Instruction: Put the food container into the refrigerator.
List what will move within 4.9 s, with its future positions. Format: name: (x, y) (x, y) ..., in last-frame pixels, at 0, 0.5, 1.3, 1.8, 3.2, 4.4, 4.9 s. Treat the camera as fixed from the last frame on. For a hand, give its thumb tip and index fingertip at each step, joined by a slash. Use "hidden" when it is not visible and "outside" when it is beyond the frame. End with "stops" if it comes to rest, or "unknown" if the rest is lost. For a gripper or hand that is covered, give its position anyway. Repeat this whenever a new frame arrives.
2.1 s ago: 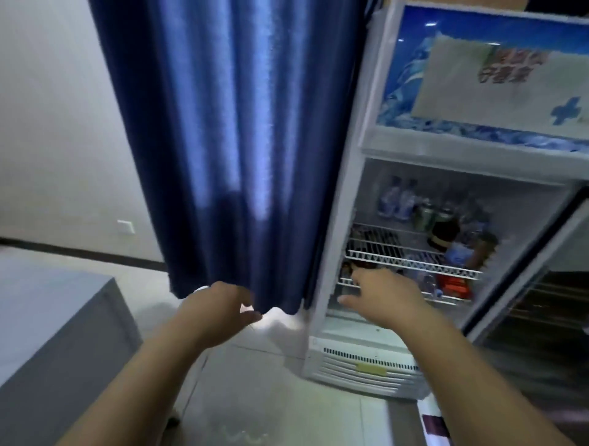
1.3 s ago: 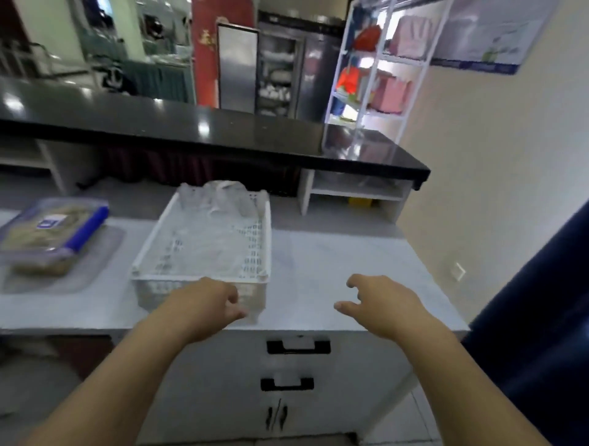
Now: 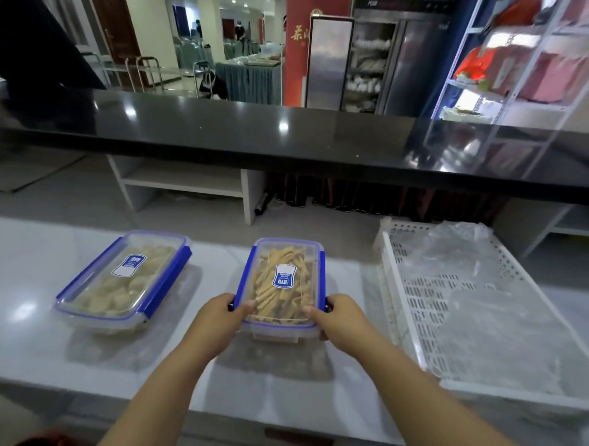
clear blue-clip food container of tan strips: (283, 285) (429, 250) outside hidden hidden hidden hidden
left hand: (254, 298)/(249, 308) (406, 302)/(376, 268) unknown
right hand: (303, 305)/(311, 310) (480, 307)/(482, 290) unknown

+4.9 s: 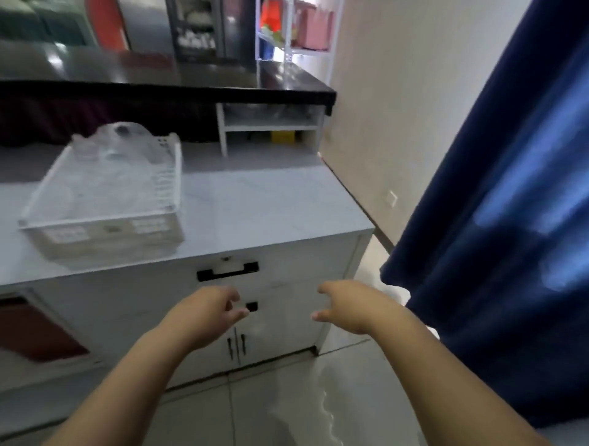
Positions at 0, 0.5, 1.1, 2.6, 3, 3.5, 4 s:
clear blue-clip food container of pale round pieces: hidden outside outside outside (86, 168) (430, 401) outside
left hand: (250, 304)/(241, 296) outside outside outside (27, 198)/(35, 172) (358, 374)/(370, 343) outside
right hand: (309, 311)/(316, 283) (62, 291)/(75, 264) outside outside (95, 227)/(121, 183) outside outside

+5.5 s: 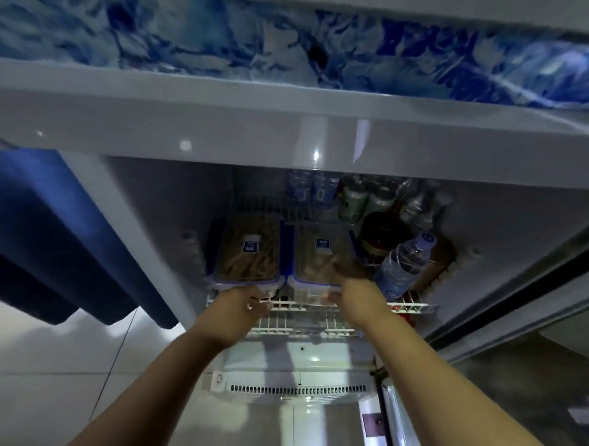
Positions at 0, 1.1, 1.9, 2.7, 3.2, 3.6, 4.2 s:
clear blue-clip food container of pale round pieces: (322, 256) (319, 268) (319, 268) (319, 268) (319, 268) hidden hidden
glass refrigerator door: (515, 368) (515, 368) outside outside outside (305, 442) (331, 330)
left hand: (271, 299)/(267, 305) (252, 419)/(251, 400) unknown
right hand: (324, 295)/(327, 268) outside/(375, 440) unknown

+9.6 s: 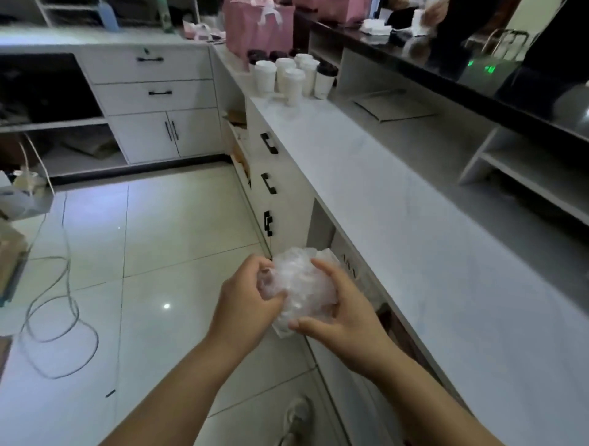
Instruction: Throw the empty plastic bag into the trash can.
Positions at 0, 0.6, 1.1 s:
translucent white plastic bag: (298, 285) (263, 229) (254, 253)
left hand: (286, 291)/(279, 276) (253, 242)/(254, 248) (228, 267)/(226, 271)
right hand: (287, 322)/(305, 263) (264, 249)/(260, 246) (263, 263)/(263, 256)

